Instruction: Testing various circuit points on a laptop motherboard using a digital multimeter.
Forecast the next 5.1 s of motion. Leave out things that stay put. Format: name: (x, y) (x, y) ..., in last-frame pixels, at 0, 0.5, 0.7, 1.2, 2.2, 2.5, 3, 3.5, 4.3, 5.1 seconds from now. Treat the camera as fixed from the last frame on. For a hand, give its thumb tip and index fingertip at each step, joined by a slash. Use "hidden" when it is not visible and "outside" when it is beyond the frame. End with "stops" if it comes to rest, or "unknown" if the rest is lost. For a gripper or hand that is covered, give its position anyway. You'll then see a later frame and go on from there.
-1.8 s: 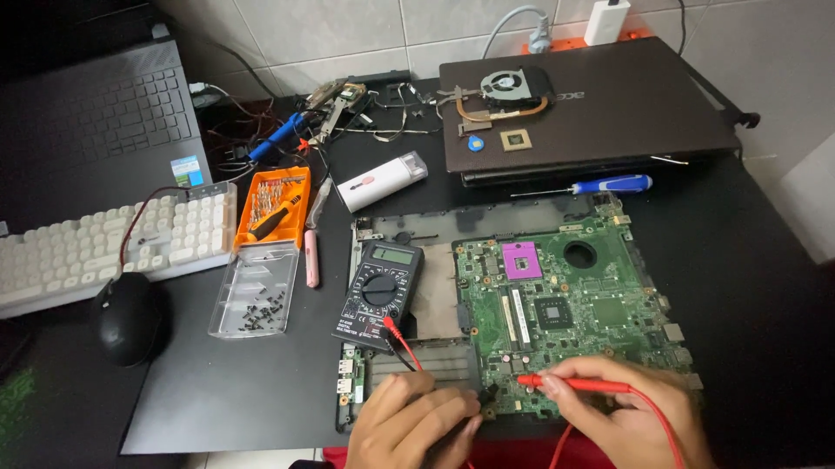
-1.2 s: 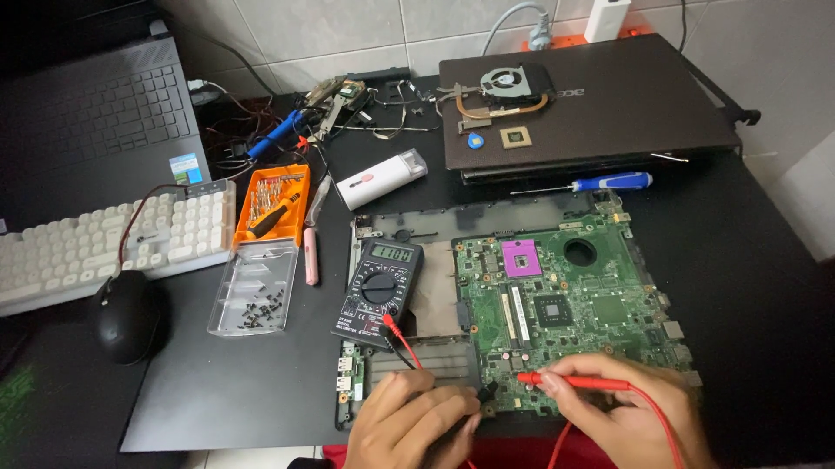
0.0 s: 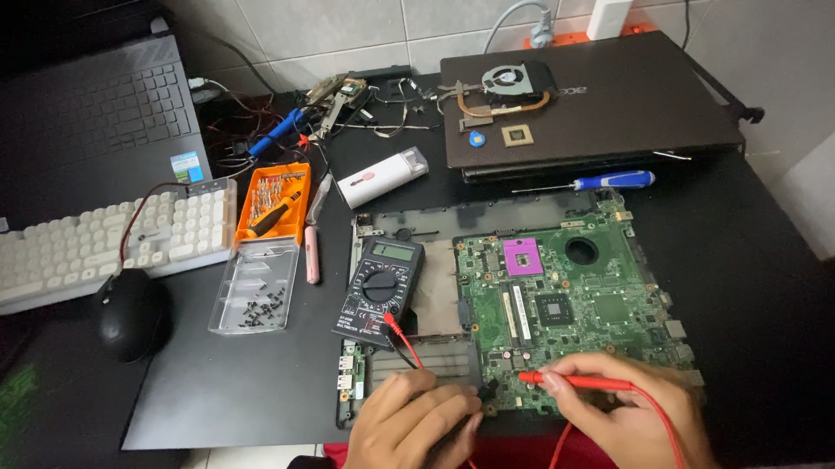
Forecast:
red multimeter probe: (577, 382) (575, 386) (564, 388) (554, 371) (549, 374) stops
black multimeter probe: (459, 418) (430, 416) (432, 405) (436, 405) (441, 405) stops
left hand: (479, 408)/(474, 404) (441, 398)/(445, 405) (450, 387)/(447, 393) (455, 389)/(450, 390) (458, 392)/(453, 392) stops
right hand: (549, 379)/(548, 378) (549, 382)/(547, 381) (539, 381)/(534, 380) (532, 363)/(530, 362) (526, 370)/(524, 363) stops

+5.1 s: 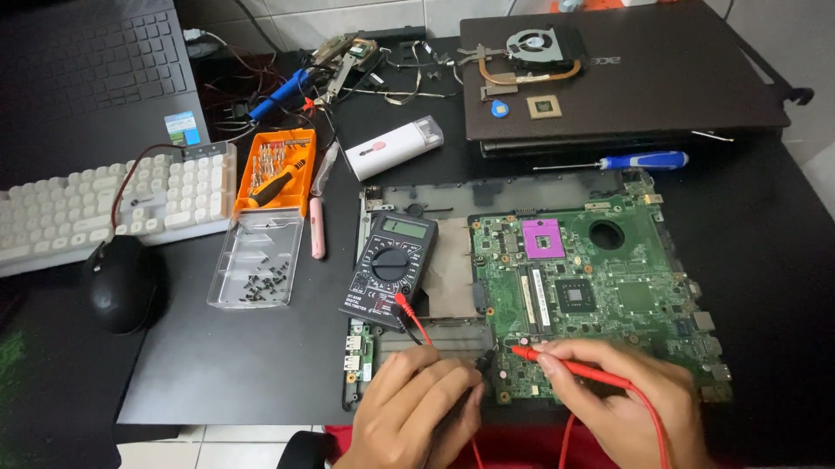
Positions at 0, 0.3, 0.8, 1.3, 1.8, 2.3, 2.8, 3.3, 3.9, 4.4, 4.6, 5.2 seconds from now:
left hand: (478, 385)/(473, 381) (480, 386)/(473, 381) (479, 385)/(474, 383) (481, 384)/(475, 383) (479, 386)/(475, 385) (479, 387)/(475, 383) (478, 386)/(476, 382) (481, 385)/(476, 381) (479, 386)/(475, 384) (478, 393)/(475, 391) (482, 394)/(477, 389) (491, 397)/(482, 385)

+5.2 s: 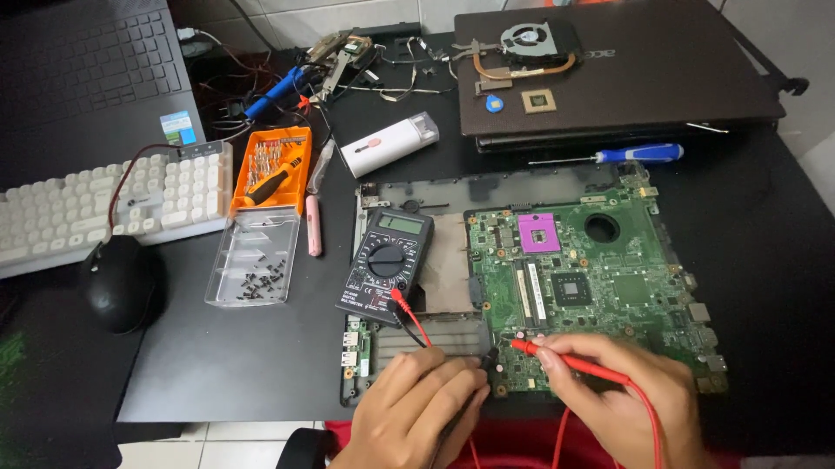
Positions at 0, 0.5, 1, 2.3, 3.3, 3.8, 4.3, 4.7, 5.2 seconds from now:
red multimeter probe: (569, 361) (569, 362) (595, 348) (579, 292) stops
black multimeter probe: (466, 395) (466, 396) (468, 395) (494, 314) (498, 318) stops
left hand: (486, 389)/(477, 378) (487, 388)/(478, 378) (489, 388)/(480, 376) (509, 302)/(506, 284) (511, 304)/(510, 288) (514, 305)/(511, 293) stops
right hand: (549, 351)/(547, 347) (548, 352)/(545, 347) (569, 341)/(568, 335) (557, 286)/(557, 277) stops

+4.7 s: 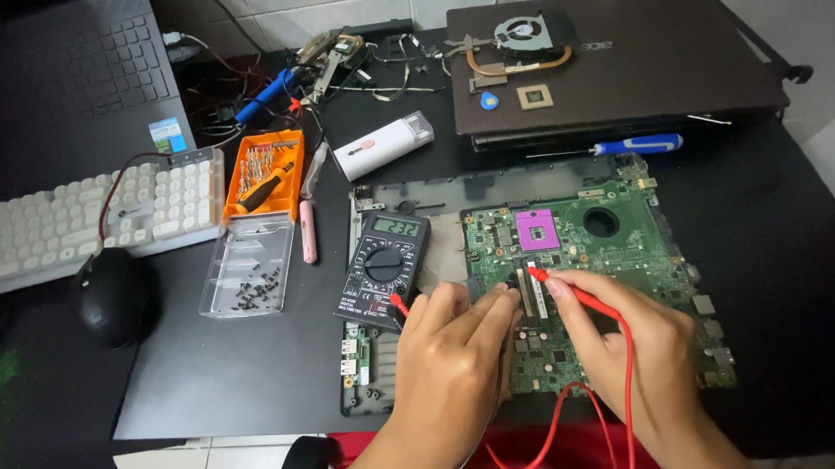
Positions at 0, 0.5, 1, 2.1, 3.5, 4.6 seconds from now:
left hand: (517, 310)/(511, 292) (518, 308)/(514, 293) (508, 306)/(512, 294) (499, 308)/(515, 295) stops

